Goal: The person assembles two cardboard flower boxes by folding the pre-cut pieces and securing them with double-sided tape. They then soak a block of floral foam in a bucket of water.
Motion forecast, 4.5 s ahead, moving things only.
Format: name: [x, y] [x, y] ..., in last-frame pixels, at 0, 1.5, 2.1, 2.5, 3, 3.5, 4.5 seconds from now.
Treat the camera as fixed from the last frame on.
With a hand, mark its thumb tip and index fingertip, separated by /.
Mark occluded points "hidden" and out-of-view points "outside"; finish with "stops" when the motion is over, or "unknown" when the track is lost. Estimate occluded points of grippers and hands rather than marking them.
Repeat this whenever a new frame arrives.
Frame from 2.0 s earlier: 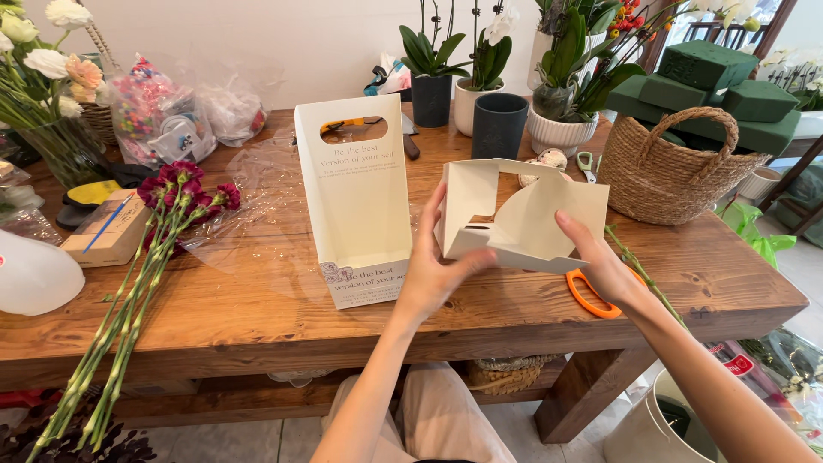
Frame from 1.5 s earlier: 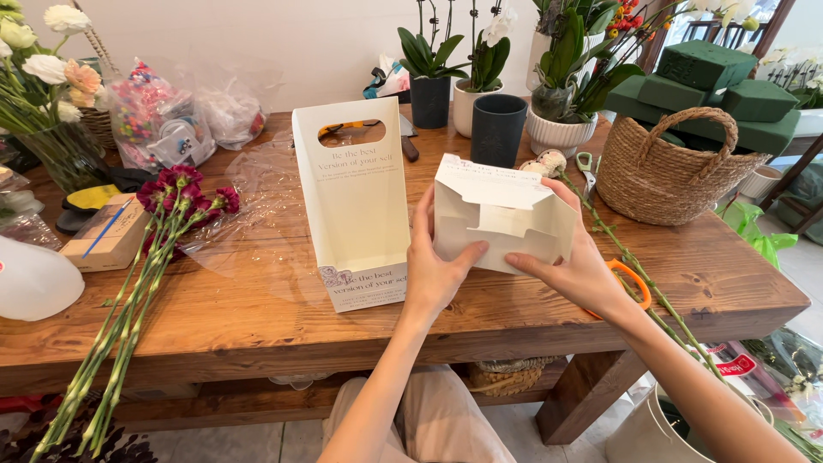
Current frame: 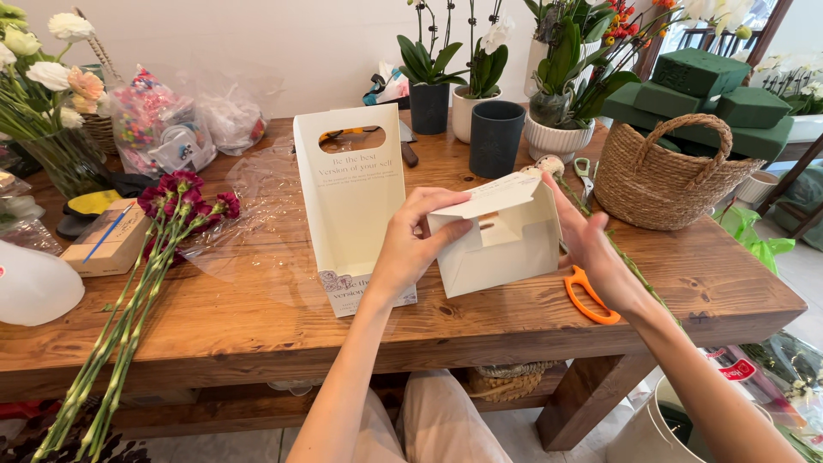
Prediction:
left hand: [476, 228]/[469, 197] [496, 227]/[475, 191] [502, 257]/[488, 198] [489, 243]/[487, 199] [479, 225]/[495, 196] [510, 229]/[507, 189] [493, 221]/[498, 188]
right hand: [604, 213]/[536, 174] [527, 219]/[526, 175] [532, 212]/[526, 182] [519, 221]/[517, 180] [518, 224]/[523, 177] [513, 240]/[525, 179] [534, 217]/[532, 185]

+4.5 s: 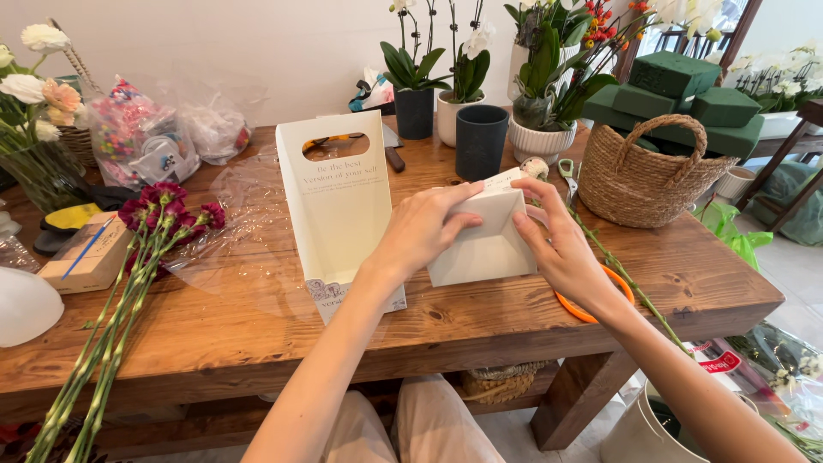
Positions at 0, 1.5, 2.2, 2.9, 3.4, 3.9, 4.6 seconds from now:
cream cardboard flower box with handle slot: [341, 215] [341, 215] [341, 215] [264, 175] [320, 188] [315, 186] [309, 184]
cream cardboard flower box with handle slot: [485, 231] [506, 228] [511, 177] [427, 166] [420, 177] stops
left hand: [480, 223]/[483, 192] [507, 330]/[440, 229] [431, 272]/[412, 231] [307, 254]/[304, 239] [339, 260]/[335, 247] [340, 255]/[336, 235] [300, 208]/[266, 190]
right hand: [519, 219]/[516, 188] [520, 324]/[526, 248] [494, 283]/[514, 207] [431, 246]/[468, 157] [427, 255]/[456, 169] [449, 224]/[485, 158] [317, 190]/[352, 149]

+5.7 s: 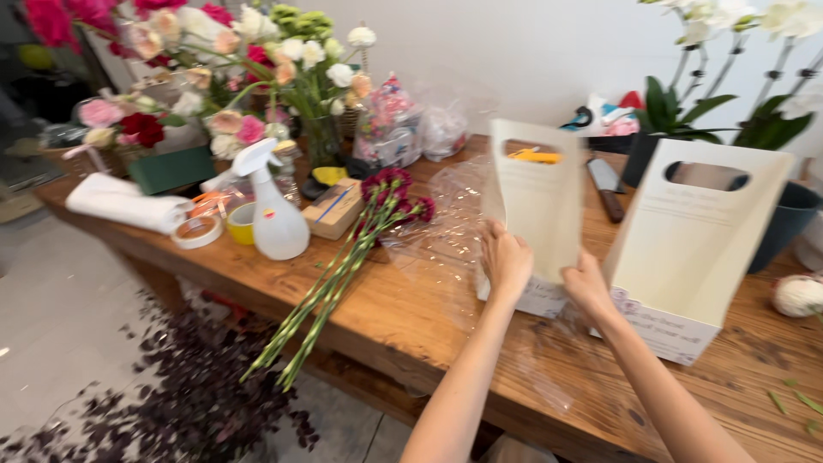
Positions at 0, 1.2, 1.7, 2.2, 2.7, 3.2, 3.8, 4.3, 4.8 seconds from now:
roll of white double-sided tape: [197, 230] [197, 230] [197, 230] [197, 230] [197, 230] [197, 230] [196, 234] [492, 308] [654, 347]
left hand: [518, 241]/[490, 222] [641, 302]/[626, 266] [670, 302]/[651, 271] [636, 299]/[612, 269] [546, 282]/[549, 268] [214, 274]/[221, 266] [209, 246]/[208, 237] [464, 292]/[474, 303] [634, 331]/[656, 327]
right hand: [564, 273]/[553, 239] [708, 297]/[748, 247] [713, 315]/[698, 283] [714, 307]/[734, 251] [666, 272]/[675, 242] [405, 302]/[394, 292] [400, 316]/[394, 324] [523, 293]/[495, 268] [640, 378]/[629, 381]

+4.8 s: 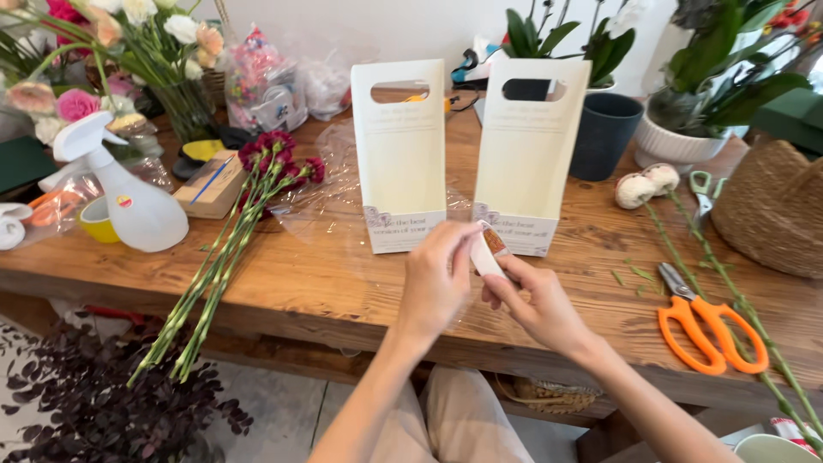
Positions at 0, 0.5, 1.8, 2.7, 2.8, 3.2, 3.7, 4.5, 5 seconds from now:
roll of white double-sided tape: [490, 253] [497, 247] [501, 295] [497, 273] [494, 276] [528, 266] [528, 300] stops
short strip of double-sided tape: hidden hidden [475, 278] [432, 281] [428, 281] [414, 283] [387, 219] [432, 233] [428, 249]
left hand: [473, 244]/[488, 235] [490, 267]/[473, 243] [469, 274]/[460, 260] [470, 303]/[468, 300] [467, 312]/[470, 309] [416, 272]/[420, 269] [386, 229]/[398, 196] [422, 225]/[427, 219] [429, 243]/[431, 238]
right hand: [487, 282]/[480, 288] [486, 285]/[480, 279] [486, 309]/[491, 306] [475, 305]/[481, 297] [474, 310]/[481, 307] [509, 304]/[508, 297] [460, 260]/[451, 236] [440, 273]/[432, 257] [441, 269]/[428, 254]

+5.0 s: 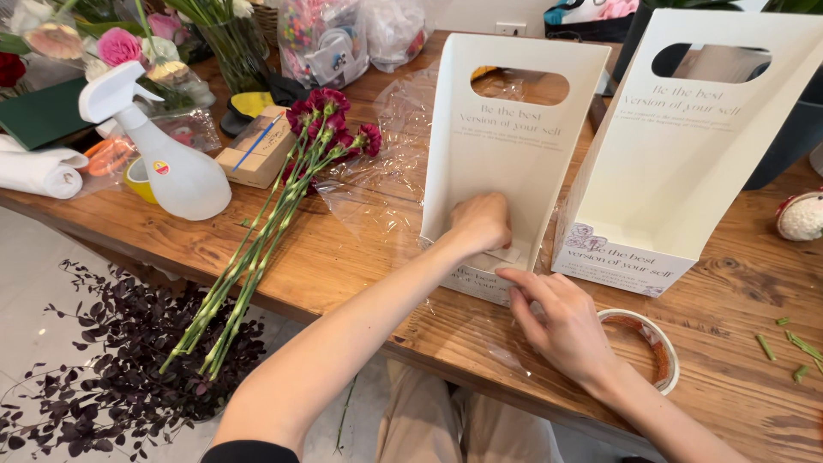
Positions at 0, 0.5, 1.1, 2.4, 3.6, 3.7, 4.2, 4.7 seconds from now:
roll of white double-sided tape: [633, 351] [633, 351] [633, 351] [601, 359] [625, 324] [621, 328] [619, 333] [674, 366]
short strip of double-sided tape: hidden hidden hidden [580, 338] [471, 346] [463, 347] [527, 363] [426, 301]
left hand: [501, 250]/[504, 242] [486, 254]/[499, 254] [472, 241]/[476, 237] [563, 345]/[567, 306] [576, 350]/[578, 347] [577, 347]/[571, 357] [544, 354]/[549, 351] [428, 294]/[432, 300]
right hand: [517, 299]/[502, 278] [517, 302]/[502, 280] [516, 304]/[503, 282] [587, 376]/[580, 361] [588, 364]/[590, 351] [586, 364]/[593, 353] [578, 388]/[575, 380] [628, 409]/[628, 414]

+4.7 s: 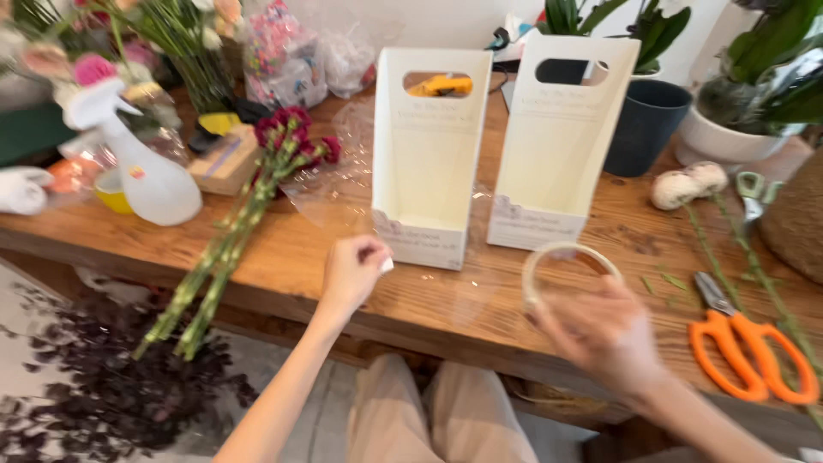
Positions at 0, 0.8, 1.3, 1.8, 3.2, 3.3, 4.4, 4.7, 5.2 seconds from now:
roll of white double-sided tape: [572, 280] [553, 288] [553, 288] [553, 288] [553, 288] [553, 288] [554, 287] [553, 286] [562, 309]
short strip of double-sided tape: [386, 264] [470, 214] [459, 184] [457, 151] hidden hidden hidden hidden hidden
left hand: [387, 258]/[391, 262] [457, 207]/[496, 156] [448, 180]/[449, 179] [425, 154]/[433, 152] [435, 257]/[444, 251] [441, 255]/[449, 249] [481, 224]/[484, 232] [538, 300]/[536, 279] [483, 279]/[474, 250]
right hand: [539, 310]/[541, 317] [482, 215]/[476, 218] [474, 190]/[470, 191] [477, 185]/[472, 156] [470, 223]/[490, 159] [470, 220]/[488, 159] [555, 319]/[568, 320] [548, 318]/[549, 311] [546, 319]/[542, 319]

